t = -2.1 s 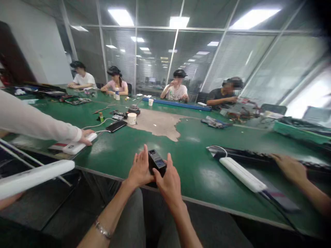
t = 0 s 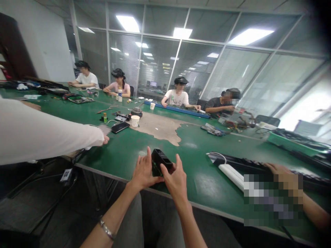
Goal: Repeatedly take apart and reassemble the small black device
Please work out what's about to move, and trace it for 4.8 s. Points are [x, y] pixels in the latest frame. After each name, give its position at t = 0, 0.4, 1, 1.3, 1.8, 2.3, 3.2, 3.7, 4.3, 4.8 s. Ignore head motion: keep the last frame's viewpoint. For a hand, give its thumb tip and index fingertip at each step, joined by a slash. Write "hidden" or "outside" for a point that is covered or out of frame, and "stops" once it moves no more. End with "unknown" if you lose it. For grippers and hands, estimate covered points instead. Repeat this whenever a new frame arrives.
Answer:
black device casing: [162, 161] [160, 166] [163, 159] [181, 164] [185, 172] [170, 159] [159, 165] [165, 156] [180, 169] [181, 169]
left hand: [163, 177]/[149, 149] [159, 178]/[150, 149] [165, 181]/[150, 149] [167, 183]/[151, 148] [167, 182]/[151, 149] [167, 182]/[150, 148] [161, 183]/[149, 148] [161, 184]/[146, 148] [161, 182]/[147, 149] [159, 176]/[145, 148]
right hand: [164, 164]/[177, 154] [161, 173]/[173, 159] [168, 165]/[182, 155] [185, 171]/[201, 165] [184, 177]/[202, 169] [175, 164]/[188, 156] [161, 171]/[175, 158] [169, 162]/[183, 154] [180, 174]/[198, 165] [183, 173]/[198, 167]

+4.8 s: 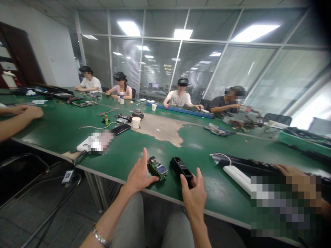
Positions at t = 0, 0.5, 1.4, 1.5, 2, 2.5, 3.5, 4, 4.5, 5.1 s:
black device casing: [182, 170] [165, 160] [160, 168] [160, 168] [160, 167] [160, 167] [174, 168] [158, 160] [153, 161] [151, 165]
green circuit board with small screen: [158, 169] [156, 168] [160, 168] [160, 168] [160, 169] [160, 169] [157, 168] [150, 169] [148, 170] [151, 167]
left hand: [158, 178]/[144, 149] [157, 179]/[143, 149] [158, 180]/[146, 149] [159, 179]/[146, 149] [157, 179]/[145, 150] [157, 178]/[146, 150] [161, 180]/[149, 148] [154, 180]/[142, 147] [153, 178]/[140, 147] [150, 177]/[143, 149]
right hand: [183, 175]/[199, 169] [169, 165]/[182, 158] [161, 172]/[173, 157] [161, 173]/[171, 158] [165, 172]/[173, 160] [163, 172]/[175, 160] [176, 172]/[189, 163] [160, 164]/[175, 156] [154, 163]/[167, 153] [153, 171]/[162, 158]

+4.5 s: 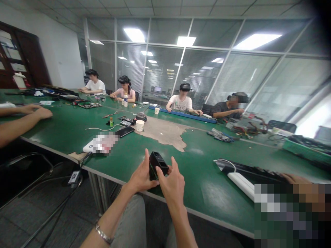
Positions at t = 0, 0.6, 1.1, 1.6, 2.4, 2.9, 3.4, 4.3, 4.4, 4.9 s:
black device casing: [159, 165] [156, 169] [157, 166] [181, 170] [181, 173] [166, 162] [159, 166] [157, 170] [157, 170] [174, 168]
left hand: [158, 182]/[146, 151] [155, 181]/[149, 152] [157, 181]/[147, 151] [160, 187]/[146, 151] [161, 184]/[148, 151] [160, 185]/[147, 152] [159, 182]/[147, 151] [156, 184]/[151, 153] [156, 183]/[150, 153] [162, 191]/[148, 152]
right hand: [160, 167]/[173, 157] [158, 175]/[167, 162] [158, 171]/[170, 160] [182, 174]/[197, 169] [182, 177]/[196, 171] [169, 168]/[181, 160] [161, 169]/[173, 159] [156, 174]/[169, 163] [157, 173]/[168, 162] [175, 171]/[189, 165]

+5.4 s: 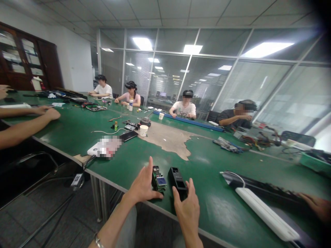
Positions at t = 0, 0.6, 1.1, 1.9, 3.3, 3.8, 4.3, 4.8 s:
black device casing: [177, 182] [179, 176] [162, 174] [160, 178] [175, 183] [165, 173] [160, 175] [159, 178]
left hand: [163, 199]/[151, 158] [163, 200]/[152, 158] [162, 194]/[151, 159] [158, 194]/[154, 161] [162, 198]/[149, 158] unknown
right hand: [176, 187]/[192, 179] [183, 183]/[197, 179] [163, 178]/[177, 168] [157, 184]/[173, 171] [174, 187]/[191, 182] [168, 179]/[182, 173] [161, 176]/[175, 168] [157, 183]/[172, 174]

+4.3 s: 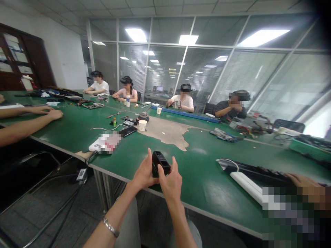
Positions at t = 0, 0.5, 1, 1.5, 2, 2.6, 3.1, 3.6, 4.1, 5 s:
black device casing: [161, 164] [160, 167] [159, 166] [160, 165] [174, 160] [175, 169] [162, 163] [158, 166] [159, 167] [174, 169]
right hand: [161, 165]/[174, 157] [158, 172]/[172, 163] [159, 168]/[171, 161] [161, 168]/[175, 160] [175, 166]/[190, 162] [173, 174]/[189, 165] [162, 164]/[175, 156] [158, 171]/[170, 160] [158, 172]/[165, 166] [172, 174]/[184, 169]

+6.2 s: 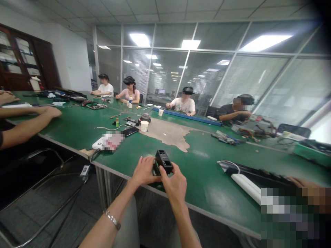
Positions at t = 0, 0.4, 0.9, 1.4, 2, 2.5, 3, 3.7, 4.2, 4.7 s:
black device casing: [164, 162] [161, 167] [162, 164] [178, 166] [178, 166] [166, 161] [167, 159] [164, 160] [162, 166] [172, 157]
left hand: [161, 178]/[157, 159] [159, 180]/[153, 151] [161, 180]/[155, 155] [165, 182]/[156, 156] [169, 180]/[160, 155] unknown
right hand: [164, 167]/[170, 163] [161, 172]/[167, 167] [162, 169]/[168, 165] [178, 171]/[184, 169] [179, 172]/[185, 169] [169, 167]/[174, 164] [169, 166]/[173, 162] [167, 165]/[170, 161] [161, 172]/[171, 164] [173, 165]/[179, 161]

